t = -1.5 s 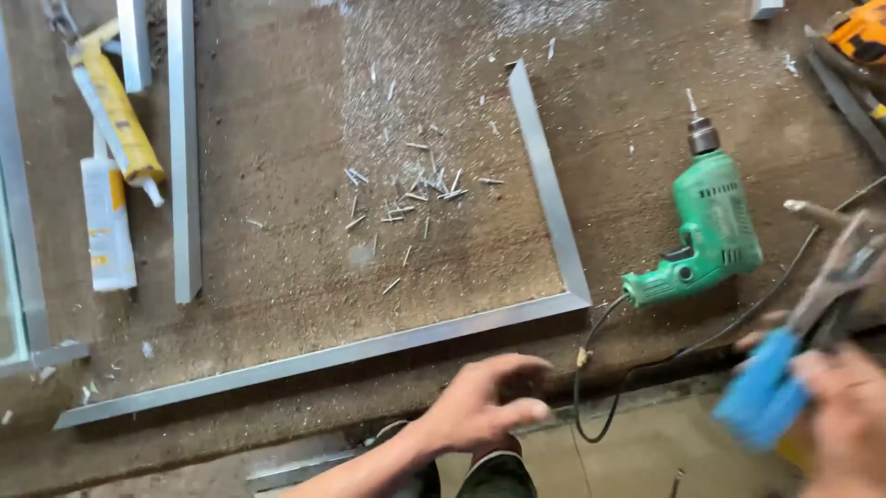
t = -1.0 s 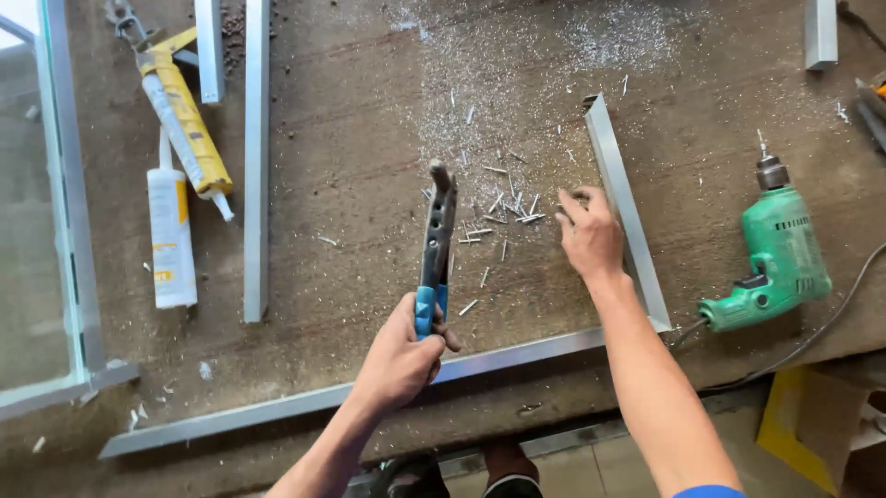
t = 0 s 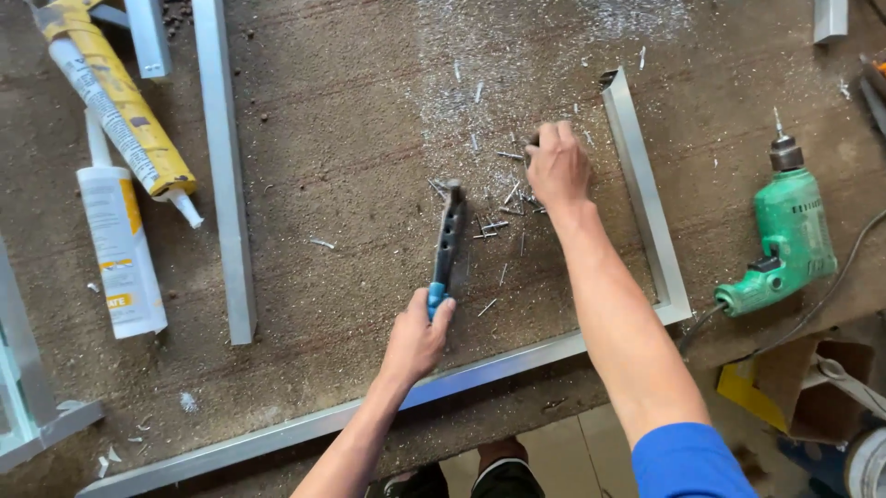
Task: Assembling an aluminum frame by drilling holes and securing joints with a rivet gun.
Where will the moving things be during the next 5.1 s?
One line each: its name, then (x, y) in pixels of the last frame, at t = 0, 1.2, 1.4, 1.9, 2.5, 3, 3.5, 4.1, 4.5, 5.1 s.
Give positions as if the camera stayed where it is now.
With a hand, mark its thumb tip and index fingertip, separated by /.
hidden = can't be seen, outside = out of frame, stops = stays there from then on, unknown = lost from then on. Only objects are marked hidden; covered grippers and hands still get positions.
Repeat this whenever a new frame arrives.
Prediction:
blue-handled rivet gun: (444, 256) (509, 278) (573, 304) (885, 489) (700, 423) (720, 439) (693, 424) (702, 412) (694, 400) (682, 392)
L-shaped aluminum frame section: (498, 367) (498, 367) (498, 367) (498, 367) (509, 320) (479, 335) (471, 343) (477, 332) (488, 328) (481, 337)
small silver rivet: hidden (562, 181) (611, 192) (855, 333) (754, 340) (697, 344) hidden hidden hidden hidden
left hand: (458, 306)/(449, 314) (504, 352)/(492, 362) (543, 377)/(527, 380) (764, 465)/outside (667, 341)/(682, 289) (653, 343)/(662, 297) (650, 343)/(660, 297) (644, 331)/(651, 284) (649, 327)/(655, 285) (635, 321)/(648, 281)
right hand: (528, 147)/(536, 141) (575, 178)/(581, 174) (609, 267)/(652, 171) outside/(804, 415) (689, 422)/(655, 388) (690, 434)/(650, 401) (675, 408)/(629, 378) (637, 417)/(632, 366) (659, 465)/(637, 396) (634, 343)/(615, 369)

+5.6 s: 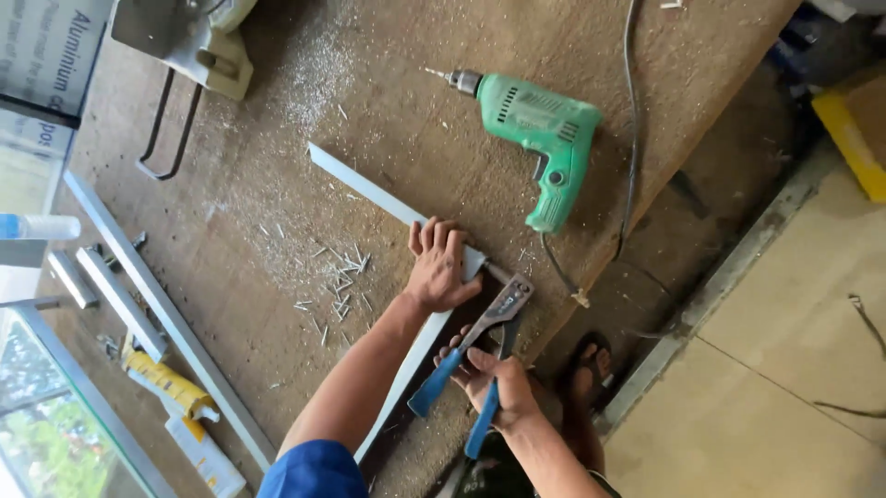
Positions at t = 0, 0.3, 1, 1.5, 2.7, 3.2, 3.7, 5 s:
blue-handled rivet gun: (482, 346) (481, 340) (789, 285) outside stops
green electric drill: (543, 125) (543, 125) (543, 125) (532, 94) (571, 44) stops
L-shaped aluminum frame section: (415, 357) (419, 346) (388, 383) (360, 334) (430, 351) (430, 351) (433, 264) (303, 203)
long mitered aluminum bar: (159, 307) (159, 307) (159, 307) (159, 307) (159, 307) (118, 296) (25, 294) (8, 282)
white sealant tube: (205, 457) (205, 457) (205, 457) (205, 457) (205, 457) (164, 373) (145, 313) (145, 313)
yellow caulking gun: (166, 383) (166, 383) (166, 383) (166, 383) (166, 383) (134, 341) (123, 285) (123, 285)
left hand: (482, 279)/(467, 235) (478, 278)/(463, 237) (475, 279)/(425, 240) (355, 385)/(312, 369) (239, 446)/(180, 487) (210, 351)/(165, 379) (154, 374)/(175, 329) (102, 354)/(128, 355)
right hand: (471, 348)/(464, 328) (457, 321)/(462, 350) (752, 330)/(783, 303) (539, 131)/(554, 42) unknown

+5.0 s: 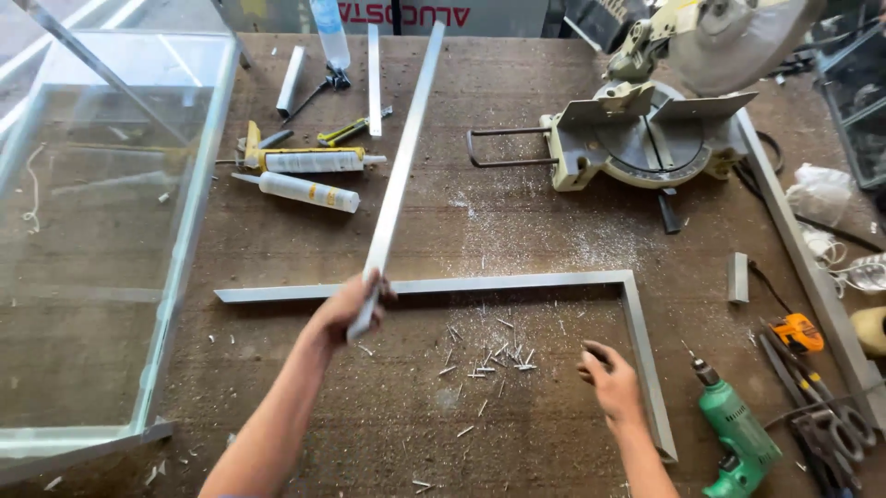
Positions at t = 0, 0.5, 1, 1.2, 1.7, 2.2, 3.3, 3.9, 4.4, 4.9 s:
green electric drill: (737, 432) (737, 432) (737, 432) (737, 432) (737, 432) (737, 432) outside outside stops
long mitered aluminum bar: (400, 173) (517, 477) (447, 486) (433, 478) (500, 487) (571, 497) (631, 486) (630, 492) (623, 489) (625, 485)
right hand: (585, 356)/(583, 344) (668, 416)/(646, 404) (588, 473)/(634, 472) (682, 497)/(691, 488) (667, 452)/(667, 444) (774, 484)/(795, 489) outside outside outside outside

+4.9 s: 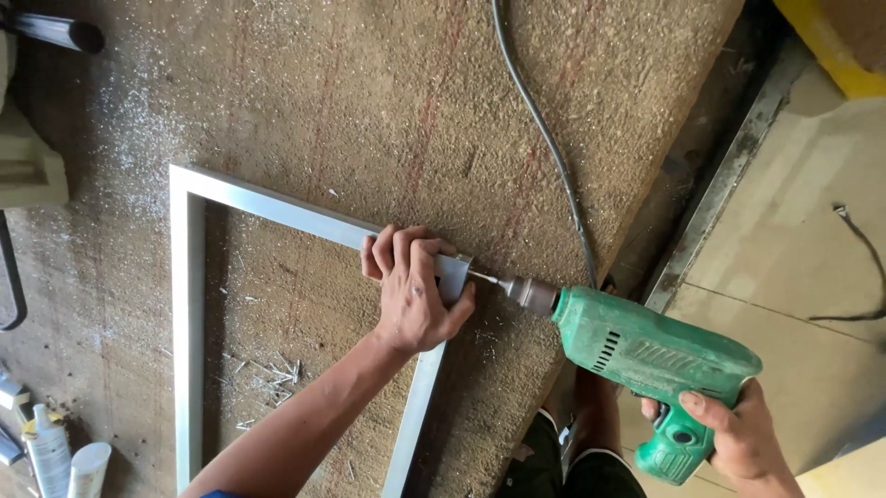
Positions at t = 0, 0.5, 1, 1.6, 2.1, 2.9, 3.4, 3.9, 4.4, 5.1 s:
green electric drill: (658, 360) (650, 357) (653, 360) (658, 356) (653, 357) (656, 361) (659, 362) (635, 356) (708, 277) (513, 120)
long mitered aluminum bar: (414, 415) (408, 409) (408, 420) (413, 430) (408, 430) (409, 437) (407, 443) (412, 438) (425, 423) (410, 476)
left hand: (470, 288)/(445, 252) (473, 285)/(448, 249) (472, 290)/(446, 255) (472, 292)/(446, 252) (469, 288)/(447, 254) (472, 289)/(449, 255) (474, 290)/(449, 256) (470, 288)/(448, 258) (471, 291)/(449, 248) (493, 350)/(424, 289)
right hand: (682, 395)/(662, 356) (672, 397)/(658, 350) (678, 399)/(672, 346) (679, 398)/(673, 354) (678, 400)/(685, 346) (680, 401)/(688, 347) (673, 403)/(670, 354) (649, 402)/(639, 360) (765, 314)/(696, 277) outside

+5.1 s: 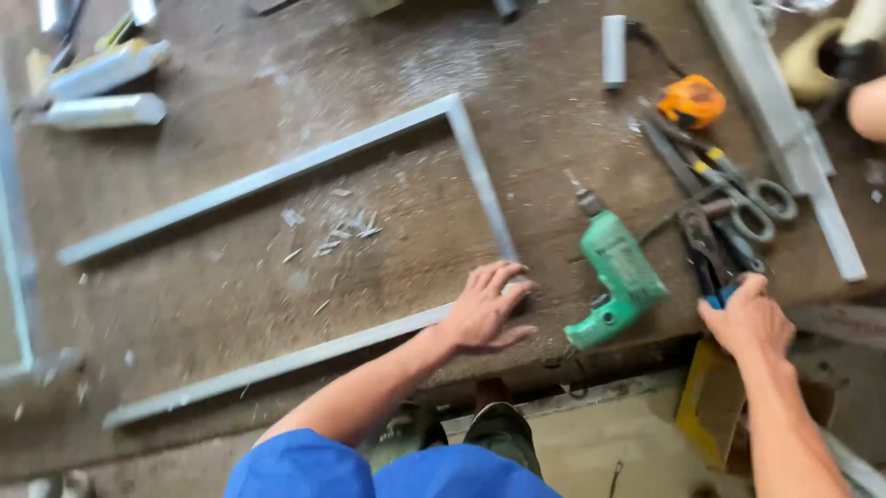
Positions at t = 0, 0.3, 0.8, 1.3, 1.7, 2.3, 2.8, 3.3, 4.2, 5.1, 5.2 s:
blue-handled rivet gun: (713, 263) (658, 288) (149, 417) (146, 454) (132, 459) (149, 460) (385, 442) (496, 377) (495, 365) (483, 360) (482, 361)
long mitered aluminum bar: (305, 357) (305, 357) (305, 357) (305, 357) (305, 357) (305, 357) (305, 357) (305, 357) (340, 332) (359, 334) (360, 335)
small silver rivet: hidden hidden hidden (272, 254) (80, 376) (144, 375) (398, 334) (529, 310) (524, 301) hidden hidden
left hand: (534, 332)/(533, 285) (497, 405)/(511, 399) (182, 442)/(172, 463) (170, 487)/outside outside outside (366, 468)/(347, 480) (510, 326)/(526, 254) (507, 300)/(515, 267) (503, 304)/(514, 274) (508, 305)/(518, 276)
right hand: (702, 301)/(747, 289) (615, 299)/(598, 285) (369, 234)/(361, 205) (265, 255)/(271, 247) (76, 376)/(76, 368) (156, 379)/(134, 346) (412, 463)/(377, 388) (520, 377)/(491, 353) (522, 369)/(495, 337) (466, 368)/(480, 345) (479, 418)/(486, 372)

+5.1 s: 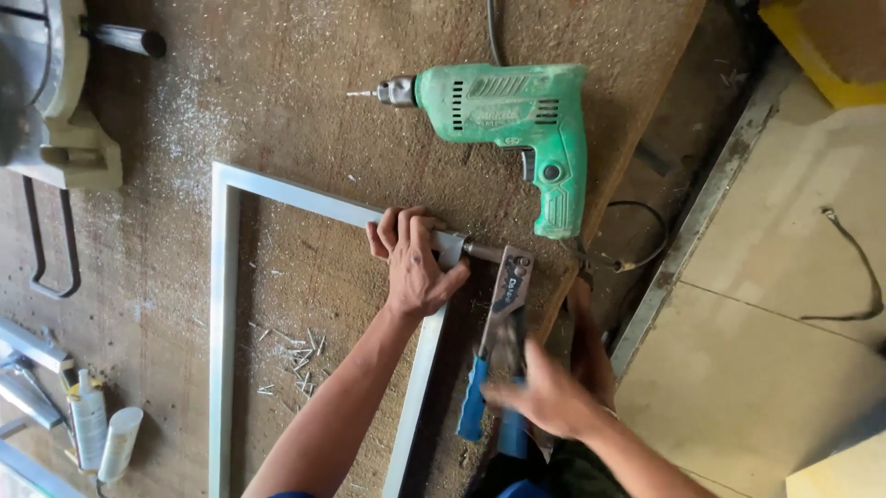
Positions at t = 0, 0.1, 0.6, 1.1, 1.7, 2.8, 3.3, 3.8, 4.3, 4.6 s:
blue-handled rivet gun: (498, 346) (504, 341) (499, 338) (506, 355) (492, 351) (464, 287) (453, 295) (462, 294) (476, 289) (642, 437)
long mitered aluminum bar: (413, 408) (411, 411) (414, 413) (411, 417) (409, 420) (396, 394) (396, 394) (396, 394) (396, 394) hidden
left hand: (462, 267)/(440, 228) (463, 266)/(441, 227) (469, 264)/(446, 225) (467, 265)/(447, 228) (473, 260)/(447, 228) (410, 221)/(377, 201) (408, 217)/(381, 198) (405, 217)/(380, 195) (405, 219)/(375, 201) (471, 273)/(423, 218)
right hand: (476, 386)/(492, 322) (558, 406)/(527, 341) (475, 320)/(479, 339) (517, 396)/(493, 318) (483, 328)/(470, 328) (475, 303)/(442, 257) (465, 306)/(438, 266) (476, 303)/(444, 267) (484, 305)/(454, 252) (608, 426)/(649, 336)

